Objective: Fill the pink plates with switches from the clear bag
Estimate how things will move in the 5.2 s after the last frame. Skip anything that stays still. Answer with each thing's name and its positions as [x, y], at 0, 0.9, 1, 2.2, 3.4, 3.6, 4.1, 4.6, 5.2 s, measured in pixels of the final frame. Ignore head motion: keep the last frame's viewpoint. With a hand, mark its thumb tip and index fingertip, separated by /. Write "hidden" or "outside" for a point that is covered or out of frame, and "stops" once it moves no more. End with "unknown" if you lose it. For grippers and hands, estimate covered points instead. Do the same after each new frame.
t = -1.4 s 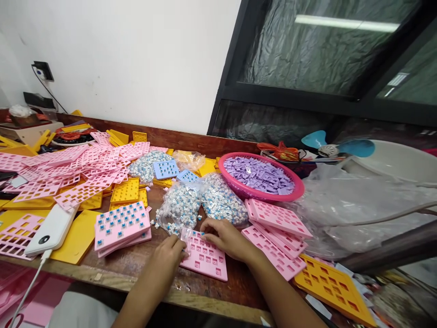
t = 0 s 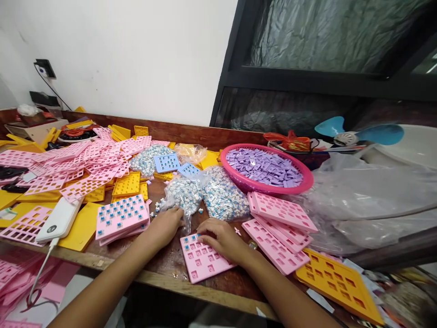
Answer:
pink plate with square holes: [207, 256] [201, 252] [200, 254] [204, 253] [201, 253] [198, 254] [197, 256] [197, 256] [202, 255]
pink plate filled with blue switches: [122, 216] [122, 216] [122, 216] [122, 216] [122, 216] [122, 216] [120, 208] [114, 207] [112, 207]
pink plate filled with blue switches: [124, 229] [124, 229] [124, 229] [124, 229] [124, 229] [124, 229] [120, 222] [113, 223] [113, 224]
left hand: [182, 222]/[181, 223] [180, 241]/[185, 242] [182, 247]/[188, 248] [186, 241]/[193, 243] [188, 255]/[191, 254] [167, 234]/[172, 230] [137, 224]/[145, 206] [145, 217]/[154, 208] [157, 223]/[161, 223]
right hand: [199, 237]/[198, 236] [196, 234]/[191, 235] [196, 234]/[192, 232] [199, 234]/[199, 233] [199, 233]/[199, 236] [199, 234]/[199, 237] [157, 222]/[156, 217] [198, 219]/[193, 218] [207, 239]/[204, 234]

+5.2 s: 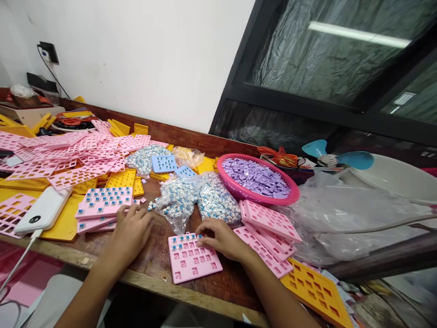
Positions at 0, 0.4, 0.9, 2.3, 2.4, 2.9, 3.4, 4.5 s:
clear bag of switches: [178, 201] [178, 201] [178, 201] [176, 199] [177, 198] [173, 197] [169, 194] [184, 201]
left hand: [151, 221]/[155, 221] [179, 253]/[183, 252] [177, 256]/[181, 257] [174, 241]/[177, 220] [175, 241]/[177, 223] [172, 234]/[167, 220] [172, 234]/[166, 215] [183, 176]/[183, 169]
right hand: [199, 241]/[197, 237] [199, 237]/[196, 238] [197, 237]/[196, 239] [181, 200]/[193, 178] [182, 196]/[189, 177] [181, 189]/[182, 182] [181, 185]/[181, 185] [193, 187]/[192, 179]

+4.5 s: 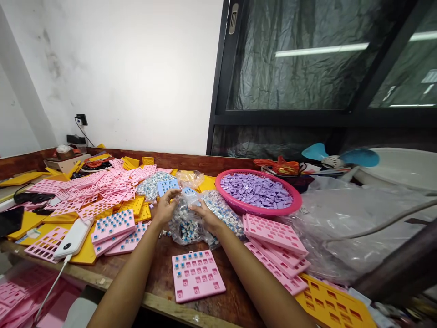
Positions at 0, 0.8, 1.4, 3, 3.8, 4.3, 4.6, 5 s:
clear bag of switches: [184, 220] [187, 218] [184, 212] [190, 207] stops
right hand: [189, 207]/[190, 199] [184, 207]/[183, 202] [187, 203]/[190, 194] [196, 211]/[203, 209] [200, 241]/[197, 243] [195, 247]/[189, 245] [192, 262]/[184, 263] [187, 263]/[183, 265]

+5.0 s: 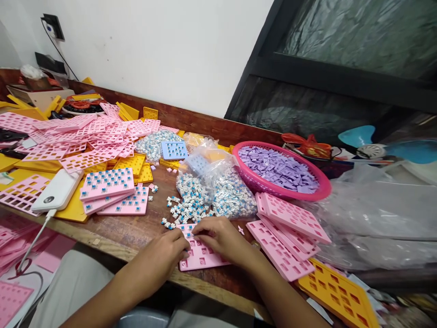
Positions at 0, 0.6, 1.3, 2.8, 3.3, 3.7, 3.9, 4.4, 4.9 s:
pink plate with square holes: [201, 248] [198, 244] [201, 246] [201, 244] [194, 242] stops
left hand: [186, 250]/[190, 257] [189, 247]/[188, 251] [189, 248]/[188, 253] [163, 220]/[169, 220] [185, 240]/[183, 242] stops
right hand: [196, 235]/[192, 237] [194, 237]/[195, 243] [192, 216]/[193, 213] [213, 225]/[212, 225] [201, 223]/[203, 224] [202, 225]/[203, 223] [203, 224]/[203, 225] [204, 224]/[202, 225] [201, 210]/[199, 207]

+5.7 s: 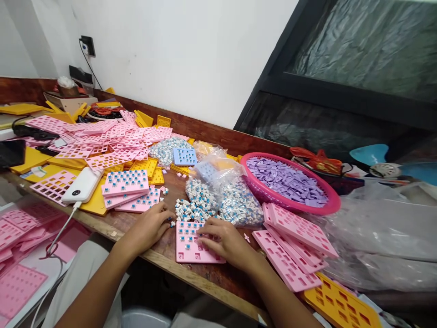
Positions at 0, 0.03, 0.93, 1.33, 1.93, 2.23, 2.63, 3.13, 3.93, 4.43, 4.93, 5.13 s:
left hand: [169, 223]/[177, 220] [170, 223]/[178, 221] [183, 246]/[179, 247] [189, 264]/[181, 257] [188, 260]/[181, 255] [189, 263]/[181, 256] [175, 233]/[179, 231] [176, 225]/[181, 226] [201, 249]/[208, 254] [204, 247]/[215, 248] [203, 240]/[213, 245] [203, 242]/[212, 247]
right hand: [199, 238]/[196, 237] [199, 237]/[196, 237] [201, 232]/[198, 235] [201, 233]/[196, 234] [205, 219]/[203, 219] [201, 219]/[202, 220] [199, 220]/[201, 223] [205, 217]/[203, 221] [211, 236]/[208, 240] [211, 236]/[208, 240] [195, 221]/[188, 217] [195, 217]/[192, 215]

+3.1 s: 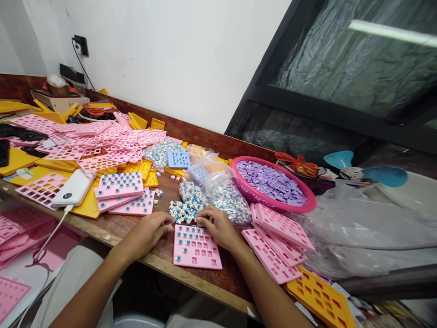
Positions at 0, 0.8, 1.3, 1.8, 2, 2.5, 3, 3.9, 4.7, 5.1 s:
pink plate with square holes: [196, 247] [198, 247] [197, 247] [198, 247] [197, 247] [197, 245] [196, 244] [183, 241] stops
left hand: [171, 226]/[175, 227] [195, 249]/[201, 253] [198, 247]/[207, 247] [196, 239]/[206, 244] [196, 242]/[204, 247] [173, 220]/[179, 225] [181, 233]/[189, 234] [186, 238]/[190, 241] [187, 236]/[187, 240] [186, 235]/[187, 240]
right hand: [198, 218]/[196, 222] [204, 236]/[201, 240] [204, 235]/[201, 240] [189, 221]/[182, 219] [189, 218]/[185, 216] [206, 219]/[205, 218] [203, 237]/[204, 236] [194, 231]/[193, 234] [193, 230]/[193, 233] [196, 220]/[186, 220]

